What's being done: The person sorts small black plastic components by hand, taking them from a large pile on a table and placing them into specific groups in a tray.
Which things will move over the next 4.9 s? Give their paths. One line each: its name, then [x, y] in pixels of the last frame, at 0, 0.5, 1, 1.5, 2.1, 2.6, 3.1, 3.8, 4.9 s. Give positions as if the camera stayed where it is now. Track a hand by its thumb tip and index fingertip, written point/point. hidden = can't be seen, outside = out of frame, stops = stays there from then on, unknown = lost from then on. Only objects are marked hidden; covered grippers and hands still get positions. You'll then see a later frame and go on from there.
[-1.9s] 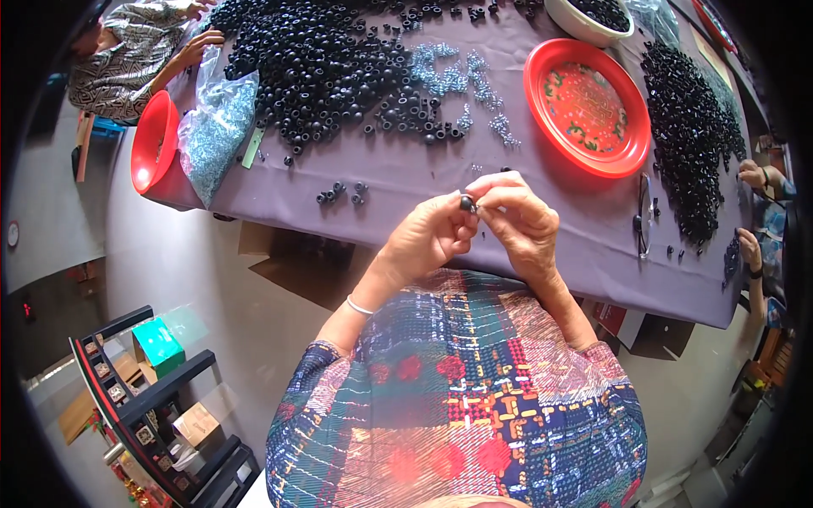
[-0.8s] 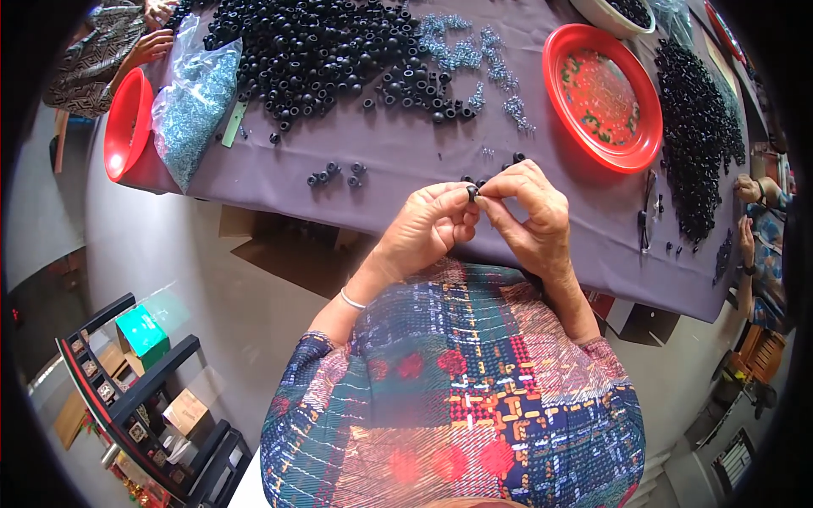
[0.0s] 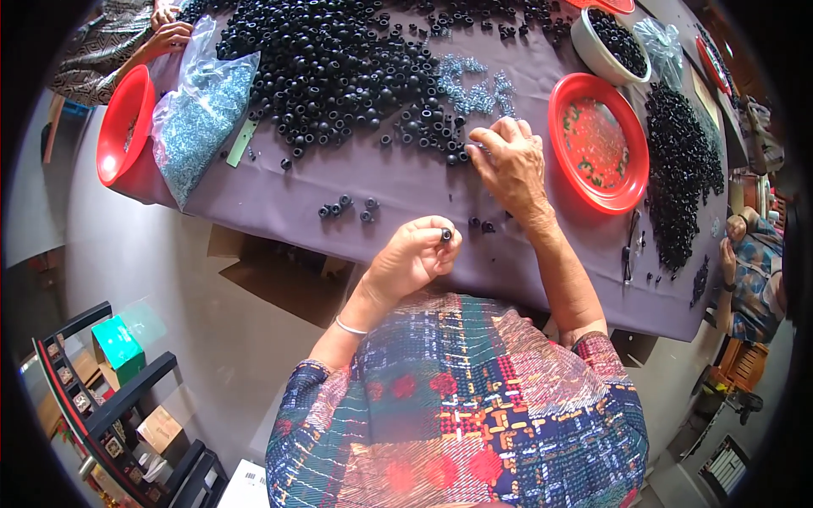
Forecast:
black round cord-lock shell: [446, 235] [451, 219] [473, 220] [477, 231] [475, 255] [470, 285] [467, 275] [461, 261] [468, 240]
left hand: [436, 234]/[446, 235] [437, 216]/[450, 218] [459, 217]/[469, 219] [465, 229]/[476, 228] [468, 249]/[475, 248] [462, 282]/[465, 282] [464, 305]/[465, 305] [452, 253]/[460, 260] [449, 238]/[464, 234]
right hand: [475, 149]/[475, 141] [483, 191]/[487, 186] [490, 234]/[494, 222] [491, 241]/[500, 231] [480, 272]/[474, 242] [471, 301]/[469, 277] [468, 318]/[470, 298] [466, 273]/[472, 257] [468, 249]/[472, 227]

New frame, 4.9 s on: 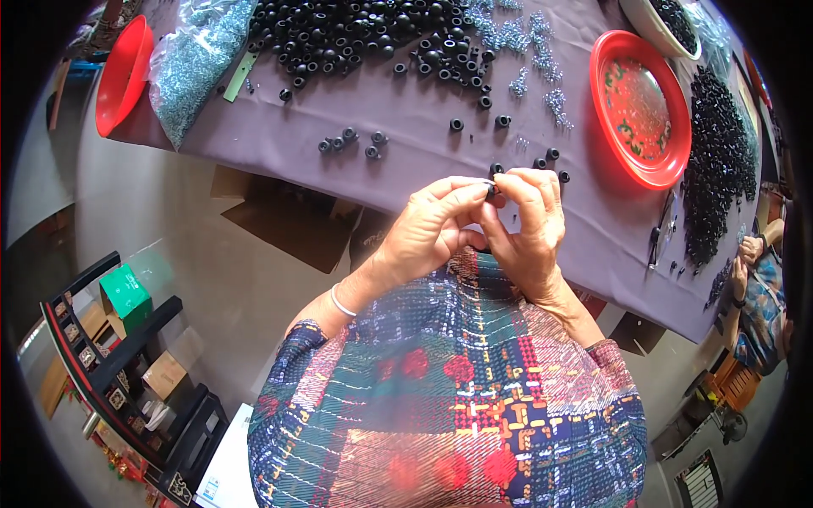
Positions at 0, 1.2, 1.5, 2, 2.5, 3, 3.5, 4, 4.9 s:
black round cord-lock shell: [490, 190] [489, 197] [479, 199] [477, 215] [473, 254] [473, 234] [482, 232] [484, 221] [487, 221]
left hand: [469, 185]/[486, 182] [474, 194]/[486, 192] [466, 196]/[479, 198] [470, 209]/[483, 215] [469, 250]/[479, 246] [463, 221]/[483, 234] [475, 226]/[484, 229] [475, 219]/[480, 212] [476, 219]/[486, 210]
right hand: [489, 200]/[497, 175] [487, 206]/[492, 177] [491, 206]/[487, 189] [484, 236]/[468, 202] [474, 270]/[477, 242] [472, 249]/[472, 227] [484, 246]/[480, 212] [496, 230]/[502, 210] [510, 228]/[512, 215]

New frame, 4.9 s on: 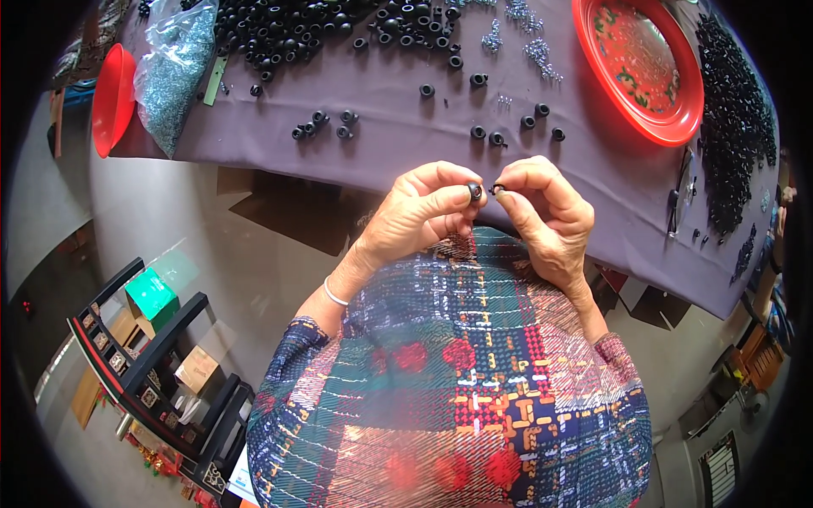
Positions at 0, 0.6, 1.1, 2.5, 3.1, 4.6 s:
black round cord-lock shell: [474, 192] [478, 190] [481, 191] [485, 176] [486, 174] [487, 185]
left hand: [459, 190]/[472, 179] [467, 192]/[471, 183] [470, 190]/[477, 179] [468, 168]/[478, 162] [467, 178]/[481, 173] [476, 189]/[484, 178]
right hand: [500, 197]/[500, 182] [492, 203]/[499, 186] [490, 201]/[498, 185] [486, 184]/[487, 154] [480, 189]/[488, 158] [496, 185]/[492, 174]

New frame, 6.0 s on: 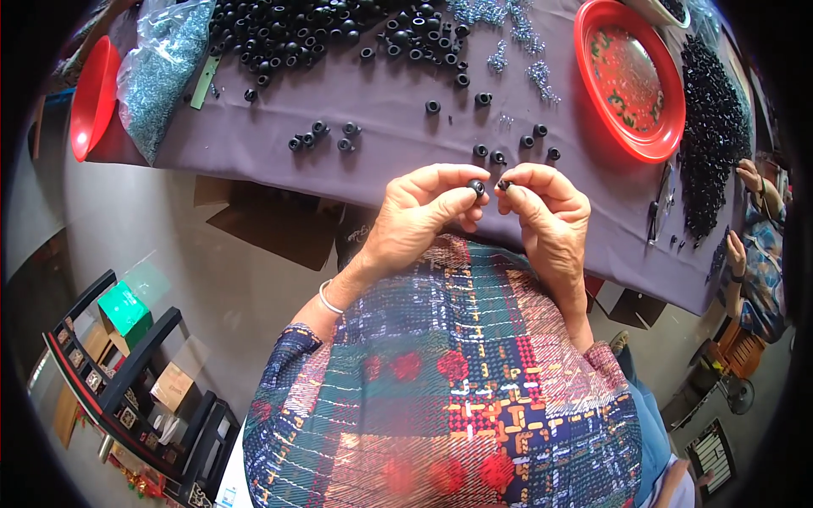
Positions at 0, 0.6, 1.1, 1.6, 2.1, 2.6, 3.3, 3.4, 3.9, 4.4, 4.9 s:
black round cord-lock shell: [475, 188] [484, 195] [483, 199] [481, 224] [479, 247] hidden hidden hidden [333, 109] stops
small black plastic plunger: [503, 185] [496, 195] [490, 198] hidden hidden hidden hidden hidden hidden hidden hidden
black round cord-lock shell: [432, 107] [432, 107] [432, 107] [432, 107] [432, 107] [432, 107] [432, 107] [432, 107] [461, 131] [481, 173] [484, 170]
left hand: [468, 193]/[479, 174] [473, 199]/[483, 186] [472, 200]/[480, 191] [471, 217]/[484, 211] [468, 249]/[467, 243] [464, 256]/[464, 254] [371, 134]/[364, 113] [371, 125]/[361, 102] [452, 138]/[454, 115] [462, 167]/[468, 155] [460, 163]/[464, 154]
right hand: [514, 190]/[508, 174] [505, 203]/[508, 189] [499, 204]/[498, 193] [490, 234]/[488, 210] [479, 265]/[466, 232] [472, 269]/[463, 245] [504, 119]/[506, 109] [510, 120]/[514, 113] [528, 158]/[531, 153] [501, 188]/[509, 181] [494, 184]/[501, 178]

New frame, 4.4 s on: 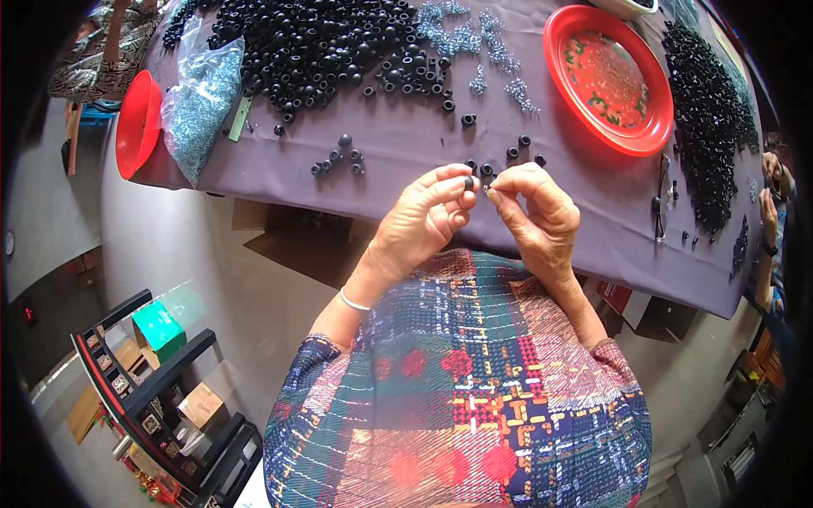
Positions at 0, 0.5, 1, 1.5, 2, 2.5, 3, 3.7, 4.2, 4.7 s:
black round cord-lock shell: [467, 183] [474, 183] [476, 200] [476, 195] [450, 182] [452, 179] [458, 172] [464, 175] [471, 179] [470, 180]
small black plastic plunger: hidden hidden hidden hidden hidden [487, 127] [483, 160] [481, 176] stops
left hand: [453, 181]/[460, 171] [454, 179]/[459, 172] [463, 200]/[470, 193] [463, 193]/[475, 187] [439, 182]/[453, 169] [441, 178]/[453, 166] [442, 172]/[453, 159] [449, 175]/[459, 165] [453, 176]/[465, 167] [454, 178]/[466, 168]
right hand: [490, 197]/[495, 188] [485, 194]/[490, 188] [480, 212]/[488, 203] [473, 206]/[483, 193] [466, 96]/[460, 85] [485, 138]/[486, 119] [486, 168]/[486, 155] [486, 184]/[486, 170] [491, 191]/[494, 174] [489, 190]/[488, 178]

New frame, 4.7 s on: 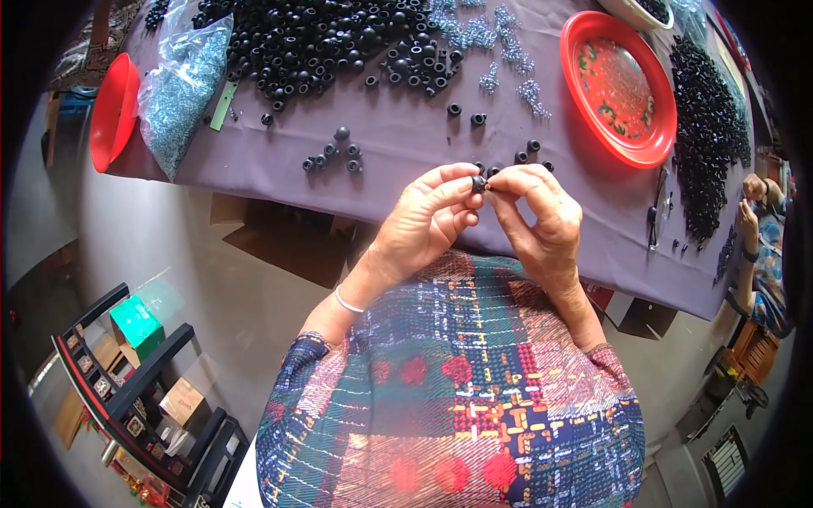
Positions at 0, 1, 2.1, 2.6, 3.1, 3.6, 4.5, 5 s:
black round cord-lock shell: [478, 184] [473, 194] [465, 253] [458, 230] [459, 222] hidden hidden hidden
bunch of assembled black cord locks: [333, 155] [333, 155] [333, 155] [333, 155] [333, 155] [302, 176] [255, 212] hidden
black round cord-lock shell: [453, 109] [453, 109] [453, 109] [453, 109] [453, 109] [453, 109] [453, 109] [468, 118]
left hand: [460, 180]/[471, 169] [458, 191]/[467, 179] [457, 252]/[466, 239] [445, 221]/[451, 216] [443, 220]/[441, 197] [362, 144]/[362, 134] [268, 183]/[249, 182] [452, 136]/[450, 113]
right hand: [496, 195]/[498, 184] [482, 202]/[483, 178] [463, 266]/[464, 250] [457, 248]/[454, 222] [458, 251]/[454, 207] [459, 226]/[457, 210] [516, 179]/[517, 167] [481, 123]/[479, 113]

